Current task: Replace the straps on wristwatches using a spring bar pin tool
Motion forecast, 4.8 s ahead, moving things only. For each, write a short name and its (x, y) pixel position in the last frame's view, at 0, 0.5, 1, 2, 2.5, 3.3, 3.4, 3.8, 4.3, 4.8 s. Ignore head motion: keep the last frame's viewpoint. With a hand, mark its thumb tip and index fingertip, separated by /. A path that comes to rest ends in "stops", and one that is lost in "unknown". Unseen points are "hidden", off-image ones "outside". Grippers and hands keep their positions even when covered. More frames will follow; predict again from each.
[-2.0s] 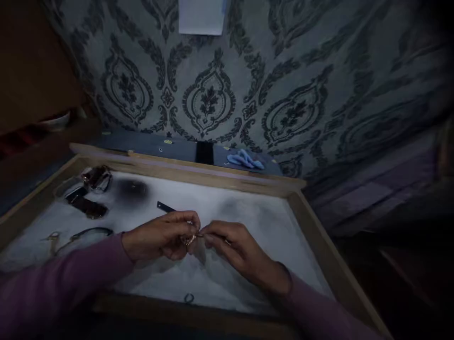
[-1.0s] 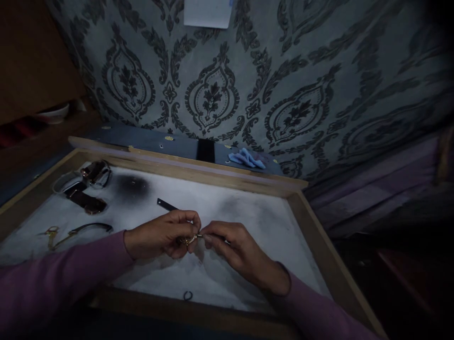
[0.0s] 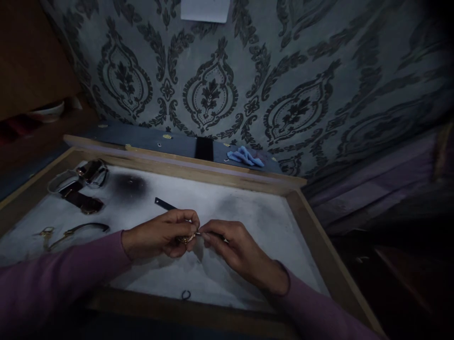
gold wristwatch case: (190, 236) (190, 230) (177, 217) (177, 218) (179, 220) (180, 221) (181, 222) (180, 224) stops
thin metal spring bar pin tool: (201, 233) (200, 227) (190, 214) (189, 217) (190, 217) hidden hidden hidden hidden hidden
left hand: (204, 228)/(195, 232) (201, 221)/(194, 227) (191, 206)/(183, 213) (192, 208)/(182, 215) (193, 210)/(183, 217) (193, 213)/(184, 221) (193, 212)/(185, 220) (195, 215)/(186, 221) stops
right hand: (204, 235)/(197, 245) (204, 229)/(193, 236) (191, 213)/(186, 225) (192, 217)/(179, 224) (195, 220)/(188, 234) (201, 222)/(195, 239) (203, 222)/(195, 240) (199, 225)/(193, 240) (199, 224)/(190, 236) (196, 225)/(190, 237)

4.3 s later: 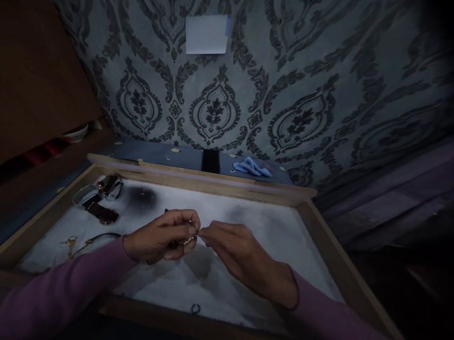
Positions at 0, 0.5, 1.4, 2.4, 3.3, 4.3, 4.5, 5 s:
left hand: (202, 229)/(194, 232) (201, 229)/(194, 234) (202, 229)/(196, 234) (202, 228)/(195, 234) (203, 227)/(194, 235) (198, 220)/(193, 229) stops
right hand: (206, 236)/(198, 247) (203, 237)/(198, 248) (207, 237)/(200, 251) (212, 236)/(202, 251) (209, 237)/(203, 250) (204, 233)/(193, 239) stops

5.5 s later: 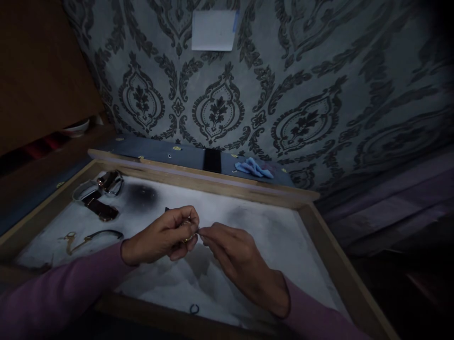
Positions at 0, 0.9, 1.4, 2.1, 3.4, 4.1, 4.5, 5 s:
gold wristwatch case: (189, 234) (190, 239) (190, 238) (187, 235) (188, 241) (189, 244) (191, 236) (191, 231)
left hand: (201, 223)/(193, 231) (201, 226)/(195, 234) (201, 226)/(195, 235) (201, 227)/(193, 231) (202, 232)/(193, 237) (202, 233)/(195, 238) (198, 223)/(195, 231) (198, 218)/(197, 227)
right hand: (203, 237)/(195, 245) (208, 239)/(202, 256) (210, 239)/(202, 256) (204, 235)/(195, 244) (206, 240)/(200, 254) (207, 240)/(202, 259) (205, 235)/(196, 245) (207, 230)/(198, 240)

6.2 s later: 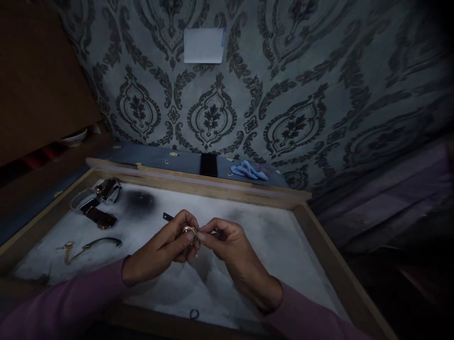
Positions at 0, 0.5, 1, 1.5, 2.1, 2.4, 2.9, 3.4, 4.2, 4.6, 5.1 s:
gold wristwatch case: (189, 232) (189, 233) (189, 233) (189, 233) (190, 237) (189, 235) (183, 224) (183, 228) (180, 233) (188, 240) (187, 240)
thin metal spring bar pin tool: (201, 231) (202, 232) (204, 233) (204, 233) (206, 236) (205, 233) (204, 246) (201, 278) (208, 248) (207, 245) (206, 241)
left hand: (198, 228)/(196, 233) (201, 236)/(196, 233) (201, 235)/(195, 234) (203, 236)/(197, 235) (203, 241)/(198, 237) (201, 238)/(199, 235) (198, 228)/(192, 224) (195, 232)/(191, 228) (195, 238)/(194, 241) (205, 247)/(200, 255) (201, 246)/(196, 257)
right hand: (193, 232)/(199, 238) (194, 234)/(198, 237) (195, 232)/(198, 238) (195, 232)/(198, 239) (195, 240)/(200, 243) (195, 237)/(201, 239) (197, 248)/(196, 252) (207, 272)/(200, 281) (202, 251)/(204, 257) (201, 246)/(202, 253) (198, 241)/(199, 256)

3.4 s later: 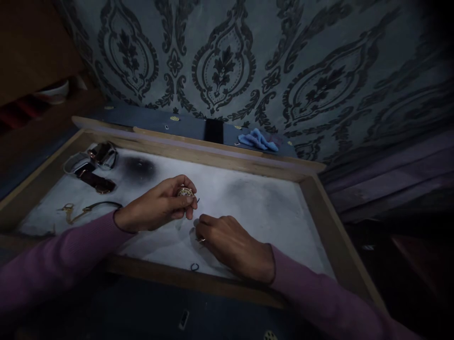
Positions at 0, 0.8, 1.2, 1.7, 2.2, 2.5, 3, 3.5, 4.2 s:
gold wristwatch case: (186, 194) (183, 199) (191, 206) (190, 205) (192, 206) (192, 196) (199, 196) (202, 201) (203, 201)
thin metal spring bar pin tool: (202, 239) (212, 213) (210, 211) (210, 207) (210, 210) (217, 199) (217, 196) stops
left hand: (199, 198)/(194, 193) (199, 204)/(197, 206) (210, 212)/(203, 220) (205, 212)/(199, 221) (206, 212)/(199, 220) (204, 201)/(199, 202) (208, 193)/(198, 203) stops
right hand: (208, 234)/(201, 241) (205, 216)/(206, 222) (204, 211)/(206, 218) (202, 206)/(202, 221) (196, 215)/(203, 222) (206, 198)/(210, 209) (208, 194)/(211, 207) stops

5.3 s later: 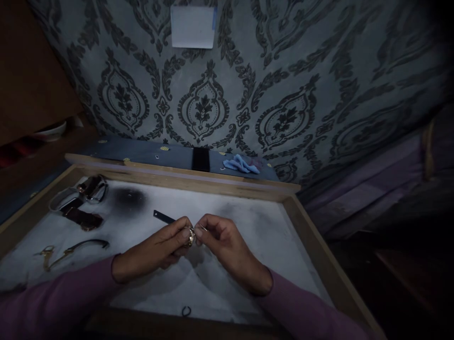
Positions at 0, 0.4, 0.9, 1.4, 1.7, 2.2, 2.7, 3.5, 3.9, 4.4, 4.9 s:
gold wristwatch case: (190, 236) (188, 239) (185, 239) (186, 250) (184, 254) (182, 255) (180, 250) stops
thin metal spring bar pin tool: (203, 229) (203, 233) (203, 234) (201, 237) (201, 241) (196, 239) (193, 236) (189, 241) stops
left hand: (196, 228)/(186, 242) (196, 238)/(188, 245) (197, 240)/(188, 239) (195, 235)/(188, 241) (195, 239)/(188, 245) (193, 243)/(187, 245) (191, 236)/(186, 240) (190, 240)/(185, 241) stops
right hand: (189, 228)/(195, 239) (188, 233)/(196, 245) (189, 234)/(193, 246) (192, 242)/(192, 252) (189, 242)/(190, 255) (183, 241)/(189, 254) (192, 237)/(189, 238) (188, 240)/(182, 247) stops

